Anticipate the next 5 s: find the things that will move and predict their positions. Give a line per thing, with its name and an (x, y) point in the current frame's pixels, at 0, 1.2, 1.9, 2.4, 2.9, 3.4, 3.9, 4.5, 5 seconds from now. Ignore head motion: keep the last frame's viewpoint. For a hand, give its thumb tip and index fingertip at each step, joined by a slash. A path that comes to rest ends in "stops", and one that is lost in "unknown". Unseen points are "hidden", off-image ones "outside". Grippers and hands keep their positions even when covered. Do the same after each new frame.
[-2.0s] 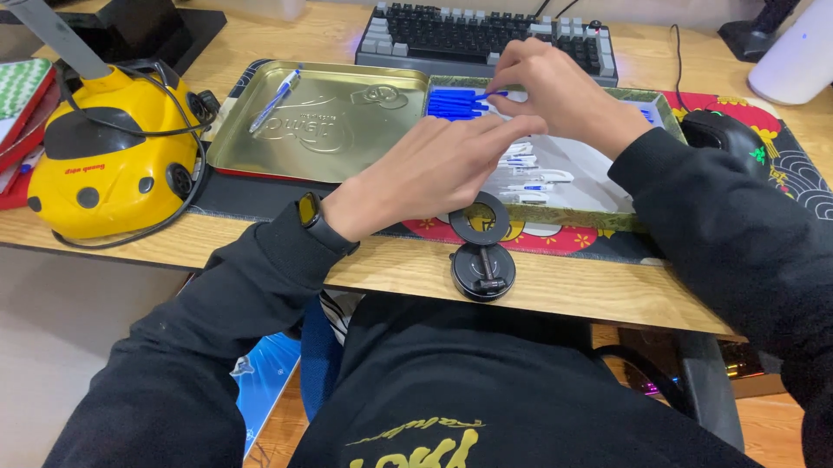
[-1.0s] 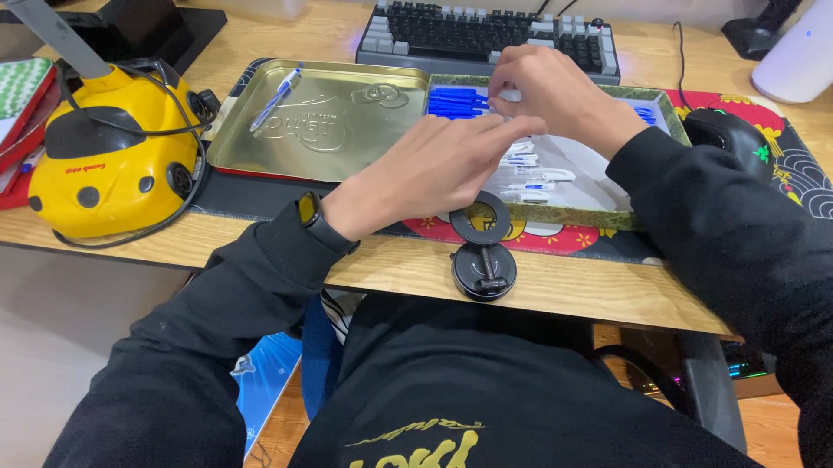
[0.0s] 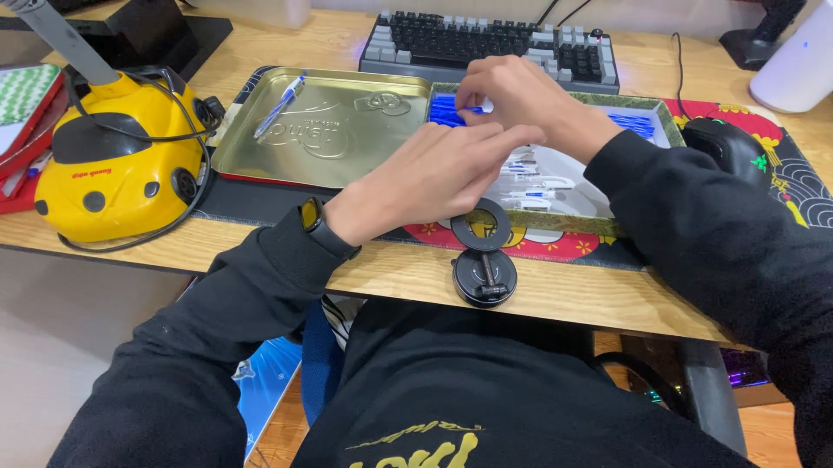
clear pen barrel with white clip: (487, 109) hidden (499, 129) (488, 118) (502, 128) (489, 126) (489, 126) stops
blue ink refill: hidden hidden hidden hidden (554, 129) (574, 119) (599, 153) (593, 136) hidden
left hand: (492, 160)/(536, 136) (491, 139)/(528, 145) (505, 126)/(534, 132) (505, 123)/(526, 134) (481, 131)/(549, 115) (489, 124)/(521, 120) (490, 122)/(519, 121) (489, 128)/(522, 126) (491, 135)/(519, 134)
right hand: (462, 110)/(467, 112) (537, 164)/(523, 143) (541, 157)/(528, 147) (535, 162)/(525, 150) (565, 126)/(558, 133) (609, 117)/(605, 126) (627, 159)/(631, 162) (617, 144)/(629, 143) (591, 115)/(591, 129)

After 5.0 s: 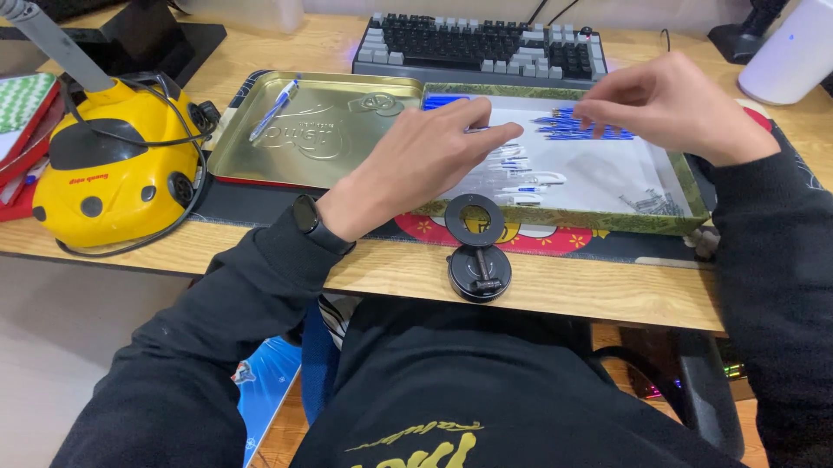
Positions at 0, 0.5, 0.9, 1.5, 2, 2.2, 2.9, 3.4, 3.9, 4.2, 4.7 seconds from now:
clear pen barrel with white clip: (479, 129) (480, 130) (478, 129) (483, 129) (516, 140) (532, 156) (523, 171) (522, 153) (516, 155) stops
left hand: (478, 132)/(504, 131) (497, 141)/(526, 127) (500, 140)/(536, 120) (504, 144)/(543, 108) (534, 149)/(541, 130) (560, 167)/(566, 150) (552, 178)/(550, 180) (514, 170)/(536, 164) (497, 180)/(533, 151) (532, 160)/(533, 150) (529, 166)/(530, 152)
right hand: (576, 111)/(577, 125) (534, 142)/(523, 138) (526, 140)/(517, 146) (535, 142)/(529, 136) (661, 196)/(645, 196) (666, 213)/(653, 219) (547, 151)/(561, 133) (518, 154)/(513, 159) (509, 162)/(514, 122) (529, 166)/(527, 134) (519, 177)/(558, 224)

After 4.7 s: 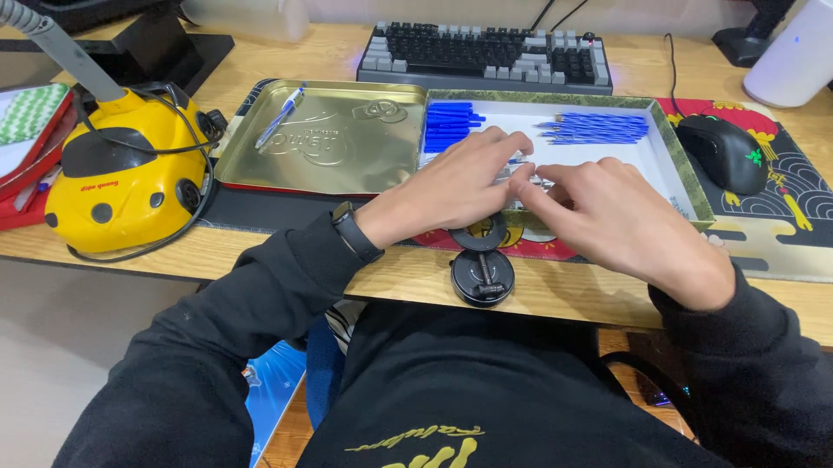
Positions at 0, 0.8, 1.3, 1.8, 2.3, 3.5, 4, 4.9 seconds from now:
left hand: (530, 170)/(531, 156) (528, 162)/(527, 154) (527, 163)/(526, 153) (526, 162)/(525, 152) (475, 109)/(469, 119) (412, 150)/(417, 139) (372, 192)/(377, 189) (330, 142)/(322, 146)
right hand: (519, 180)/(559, 227) (536, 148)/(575, 216) (535, 161)/(555, 221) (526, 174)/(547, 223) (544, 102)/(537, 132) (490, 134)/(502, 129) (510, 114)/(509, 111) (511, 117)/(502, 113)

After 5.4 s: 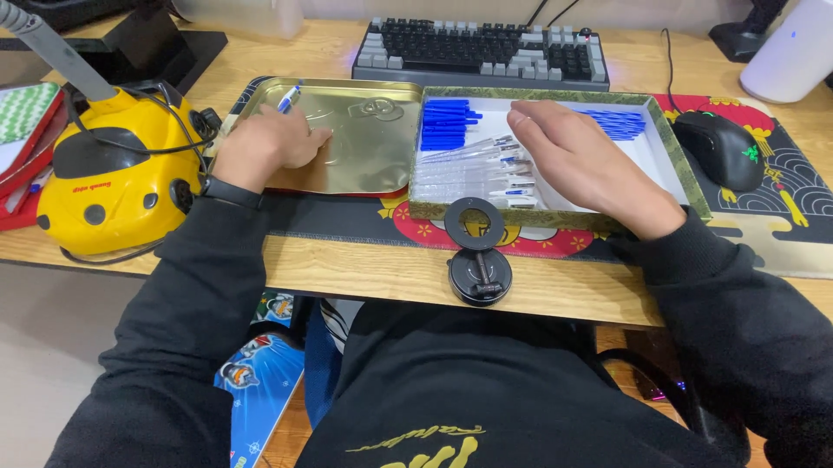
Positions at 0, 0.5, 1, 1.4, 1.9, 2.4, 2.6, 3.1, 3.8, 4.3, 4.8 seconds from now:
blue and white retractable pen: (282, 107) (357, 124) (467, 121) (473, 126) (465, 132) (465, 129) (462, 126) (462, 120) (494, 126) (484, 123) (464, 90)
blue pen plunger: hidden hidden hidden hidden hidden hidden hidden hidden (533, 108) (536, 108) (524, 74)
left hand: (326, 127)/(295, 122) (344, 128)/(360, 125) (468, 129)/(469, 124) (472, 129)/(483, 115) (472, 131)/(484, 114) (469, 134)/(487, 109) (467, 131)/(491, 110) (462, 137)/(492, 110) (484, 130)/(501, 111) (484, 131)/(512, 103) (444, 98)/(469, 72)
right hand: (514, 116)/(505, 107) (518, 116)/(504, 104) (486, 156)/(462, 141) (490, 157)/(478, 169) (495, 153)/(483, 166) (491, 164)/(480, 177) (480, 164)/(474, 177) (473, 175)/(483, 190) (538, 81)/(539, 141) (546, 79)/(557, 138) (544, 77)/(540, 73)

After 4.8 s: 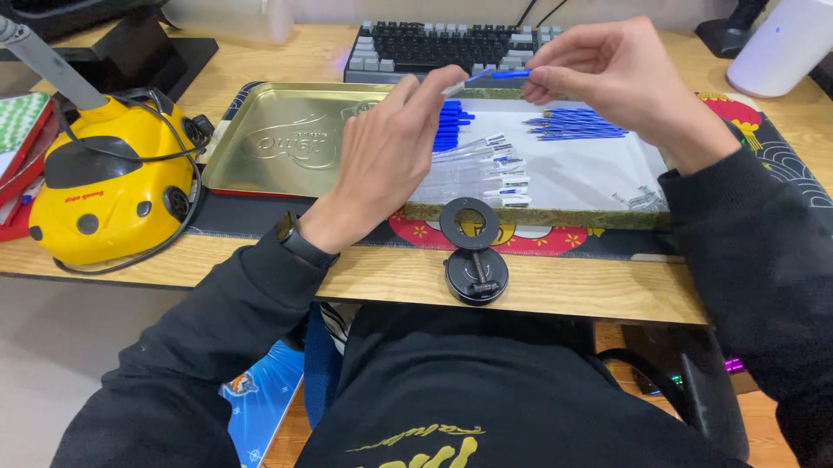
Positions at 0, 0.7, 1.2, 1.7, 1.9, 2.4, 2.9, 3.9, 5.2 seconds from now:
blue and white retractable pen: (450, 90) (444, 95) (444, 98) (459, 119) (461, 126) (465, 125) (467, 125) (460, 144) (466, 138)
blue ink refill: (479, 74) (466, 78) (463, 85) (483, 109) (491, 116) (596, 100) (600, 150) stops
left hand: (434, 99)/(458, 73) (429, 107)/(458, 75) (433, 109)/(457, 84) (451, 125)/(475, 102) (456, 129)/(483, 111) (456, 130)/(481, 113) (456, 131)/(480, 115) (473, 135)/(510, 133) (466, 137)/(500, 122)
right hand: (533, 77)/(529, 73) (438, 105)/(433, 94) (436, 108)/(439, 104) (493, 125)/(486, 112) (511, 116)/(512, 119) (628, 98)/(636, 101) (619, 102)/(619, 106) (510, 162)/(503, 162) (549, 153)/(545, 162)

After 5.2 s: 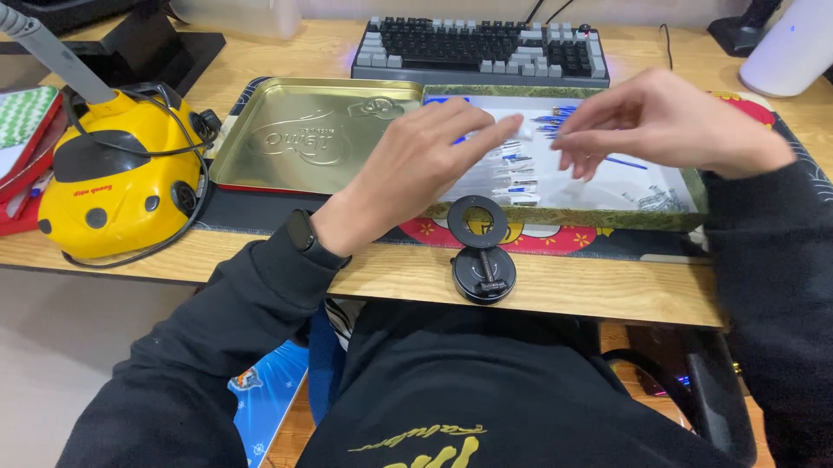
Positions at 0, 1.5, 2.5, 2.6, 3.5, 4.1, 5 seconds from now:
blue and white retractable pen: (476, 135) (526, 163) (518, 163) (519, 164) (509, 152) (500, 155) (508, 130)
blue ink refill: (612, 159) (596, 141) hidden hidden hidden hidden hidden
left hand: (476, 134)/(511, 119) (543, 171)/(557, 158) (523, 163)/(546, 147) (517, 165)/(547, 144) (506, 161)/(525, 149) (518, 159)/(523, 156) (525, 133)/(539, 114)
right hand: (560, 151)/(555, 161) (632, 143)/(634, 152) (611, 118)/(613, 122) (599, 110)/(596, 119) (525, 145)/(538, 186) (538, 144)/(556, 177) (612, 162)/(608, 163)

